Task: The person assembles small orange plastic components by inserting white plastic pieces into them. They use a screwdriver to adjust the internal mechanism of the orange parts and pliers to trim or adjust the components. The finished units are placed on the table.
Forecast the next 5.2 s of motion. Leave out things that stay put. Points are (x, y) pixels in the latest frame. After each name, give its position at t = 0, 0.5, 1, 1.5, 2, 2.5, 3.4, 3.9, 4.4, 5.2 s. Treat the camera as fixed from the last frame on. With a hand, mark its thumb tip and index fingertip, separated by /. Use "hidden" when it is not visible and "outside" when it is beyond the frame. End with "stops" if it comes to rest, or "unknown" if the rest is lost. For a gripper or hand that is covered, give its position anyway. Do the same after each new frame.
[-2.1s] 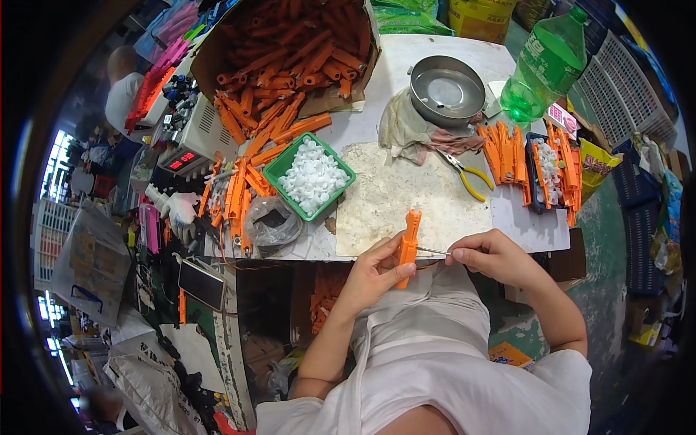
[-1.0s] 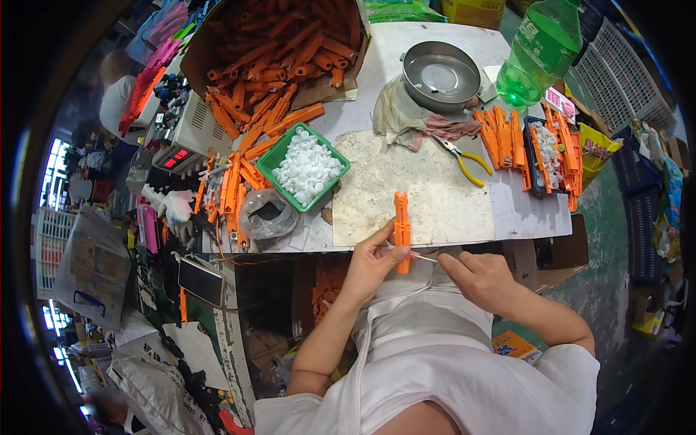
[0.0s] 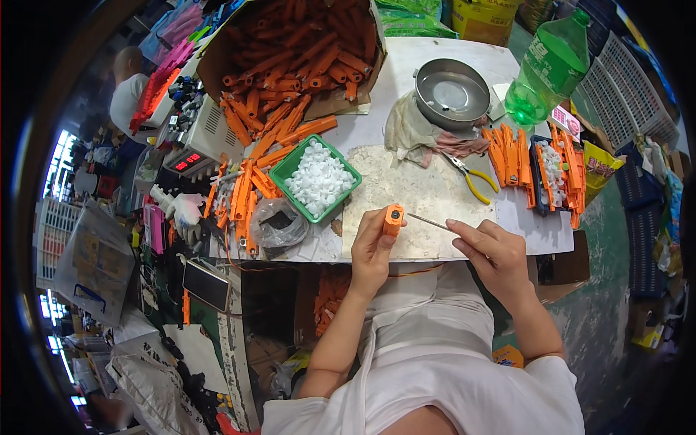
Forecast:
orange plastic housing with mechanism: (393, 221) (398, 221) (401, 224) (404, 221) (404, 224) (405, 230) (399, 230) (399, 219) (405, 204) (392, 212)
small screwdriver: (437, 225) (439, 222) (438, 227) (440, 230) (440, 231) (432, 238) (432, 254) (428, 243) (437, 232) (478, 213)
left hand: (395, 235)/(394, 206) (391, 234)/(395, 208) (389, 235)/(394, 215) (392, 232)/(396, 214) (394, 235)/(396, 217) (412, 242)/(407, 213) (403, 231)/(402, 212) (405, 220)/(402, 205) (409, 209)/(407, 193) (393, 225)/(381, 202)
right hand: (455, 246)/(449, 221) (469, 242)/(454, 220) (465, 246)/(452, 228) (462, 252)/(455, 231) (461, 252)/(452, 232) (454, 255)/(444, 238) (451, 267)/(443, 254) (459, 267)/(444, 243) (455, 237)/(447, 236) (411, 231)/(410, 207)

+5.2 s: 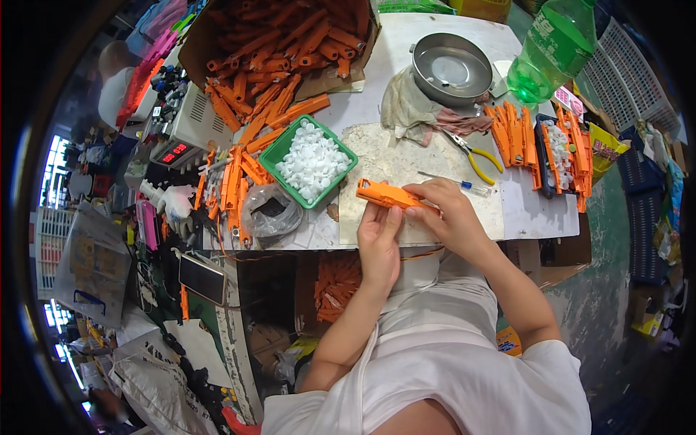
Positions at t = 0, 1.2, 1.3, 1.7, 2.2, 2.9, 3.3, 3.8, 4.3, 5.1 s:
orange plastic housing with mechanism: (391, 196) (407, 191) (407, 191) (398, 190) (395, 193) (397, 196) (397, 196) (399, 198) (415, 207) (417, 206)
left hand: (393, 208)/(379, 184) (401, 230)/(400, 226) (404, 236)/(402, 232) (404, 225)/(396, 206) (408, 228)/(405, 204) (406, 226)/(405, 205) (405, 226)/(404, 205) (407, 226)/(405, 203) (415, 236)/(405, 211) (385, 221)/(371, 199)
right hand: (412, 214)/(410, 189) (423, 220)/(425, 205) (417, 242)/(419, 230) (416, 191)/(421, 189) (408, 185)/(416, 181) (408, 186)/(417, 182) (408, 188)/(415, 182) (417, 209)/(412, 190) (428, 215)/(425, 194) (592, 357)/(587, 314)

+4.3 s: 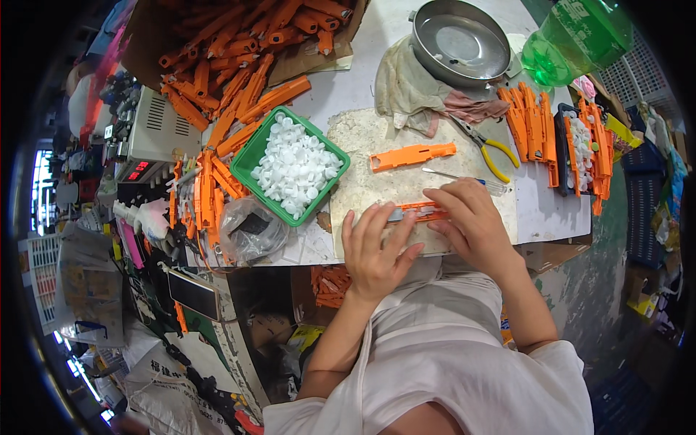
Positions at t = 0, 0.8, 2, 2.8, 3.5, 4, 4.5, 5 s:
orange plastic housing with mechanism: (421, 212) (422, 208) (417, 210) (412, 206) (425, 196) stops
small white plastic piece: hidden (420, 206) hidden hidden (470, 261) hidden hidden hidden
small metal pin: hidden hidden hidden hidden hidden (572, 245) (543, 243) (508, 240)
left hand: (421, 242)/(408, 214) (386, 228)/(369, 204) (402, 214)/(406, 201) (401, 211)/(403, 201) (460, 258)/(472, 253) (566, 194)/(574, 189) (581, 174)/(585, 159) (260, 173)/(252, 169)
right hand: (437, 222)/(434, 199) (591, 414)/(597, 402) (414, 226)/(422, 200) (412, 220)/(420, 201) (476, 257)/(475, 250) (576, 244)/(572, 240) (562, 241)/(558, 242) (516, 233)/(512, 232)

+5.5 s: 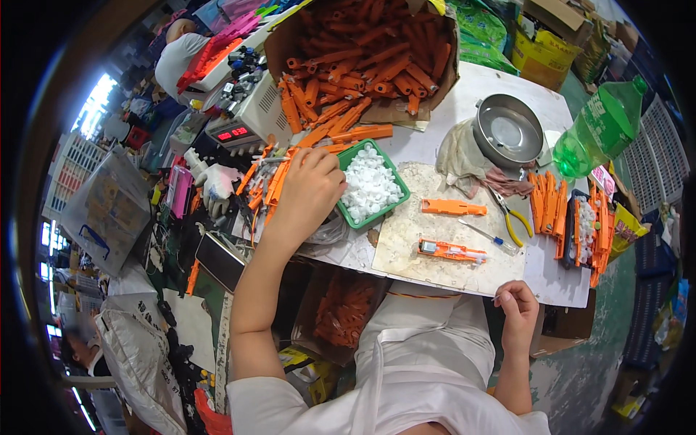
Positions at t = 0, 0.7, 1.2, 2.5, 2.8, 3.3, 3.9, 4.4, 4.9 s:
small white plastic piece: hidden (459, 272) (457, 268) (451, 283) (449, 285) (453, 290) (451, 278) (446, 278) (444, 249)
small metal pin: (494, 300) (468, 275) (464, 272) hidden hidden hidden hidden hidden hidden
left hand: (347, 189)/(342, 183) (454, 278)/(445, 275) (451, 276)/(442, 273) (446, 282)/(443, 274) (447, 285)/(441, 276) (452, 310)/(447, 284) (444, 299)/(437, 268) (444, 296)/(437, 268) (439, 275)/(433, 252)
right hand: (502, 292)/(500, 294) (462, 281)/(475, 274) (459, 279)/(468, 273) (458, 273)/(451, 271) (455, 282)/(453, 274) (455, 289)/(462, 285) (454, 278)/(461, 274) (452, 278)/(457, 273) (447, 249)/(451, 243)

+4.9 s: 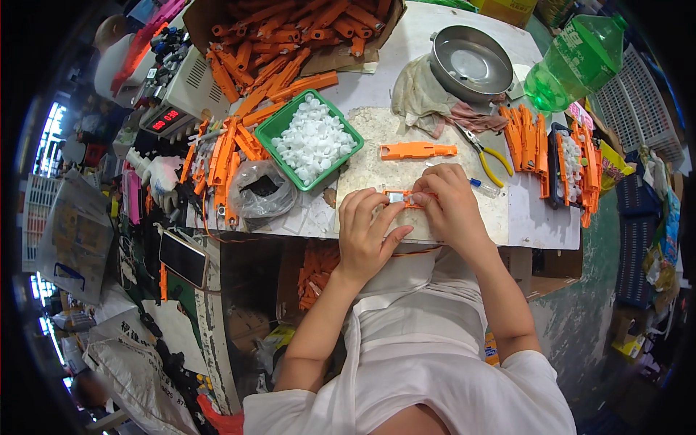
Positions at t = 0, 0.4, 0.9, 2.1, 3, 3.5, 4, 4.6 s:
orange plastic housing with mechanism: (408, 199) (407, 199) (412, 201) (428, 201) (420, 199) stops
orange plastic cover: (418, 150) (418, 150) (418, 150) (418, 150) (418, 150) (406, 151) (414, 198) (416, 198)
small screwdriver: (478, 184) (478, 184) (478, 184) (459, 172) (433, 166) stops
right hand: (417, 199)/(420, 192) (414, 197)/(417, 190) (414, 195)/(416, 188) (460, 181)/(464, 172) (436, 180)/(438, 172) (421, 159)/(416, 139) (434, 213)/(430, 189) (432, 215)/(429, 194)

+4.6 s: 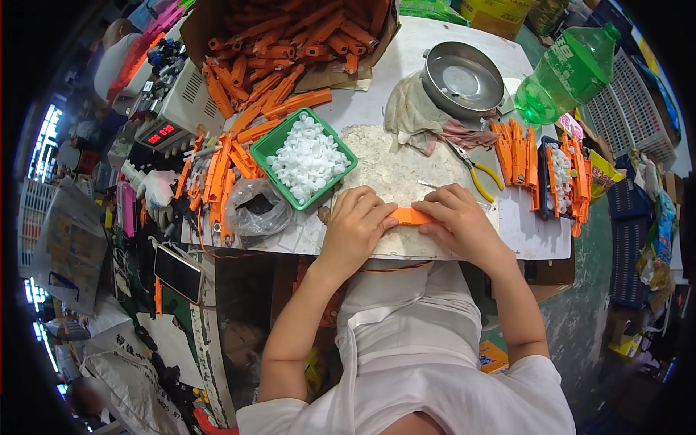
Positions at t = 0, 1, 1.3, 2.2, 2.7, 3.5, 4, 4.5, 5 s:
orange plastic housing with mechanism: (409, 219) (409, 222) (413, 218) (441, 289) (435, 276) (353, 235) (347, 218) (415, 225) (404, 207)
orange wire with connector: (397, 268) (397, 268) (397, 268) (397, 268) (397, 268) (397, 268) (403, 270) (446, 310) (431, 292)
left hand: (394, 222)/(393, 206) (392, 225)/(396, 209) (392, 225)/(392, 209) (442, 303)/(443, 282) (432, 304)/(441, 267) (372, 238)/(355, 222) (364, 235)/(361, 209) (426, 243)/(424, 219) (425, 223)/(411, 202)
right hand: (424, 232)/(422, 211) (415, 228)/(426, 204) (437, 228)/(448, 204) (469, 275)/(450, 269) (453, 250)/(437, 249) (464, 212)/(456, 212) (470, 214)/(463, 210) (459, 285)/(467, 283) (417, 249)/(437, 237)

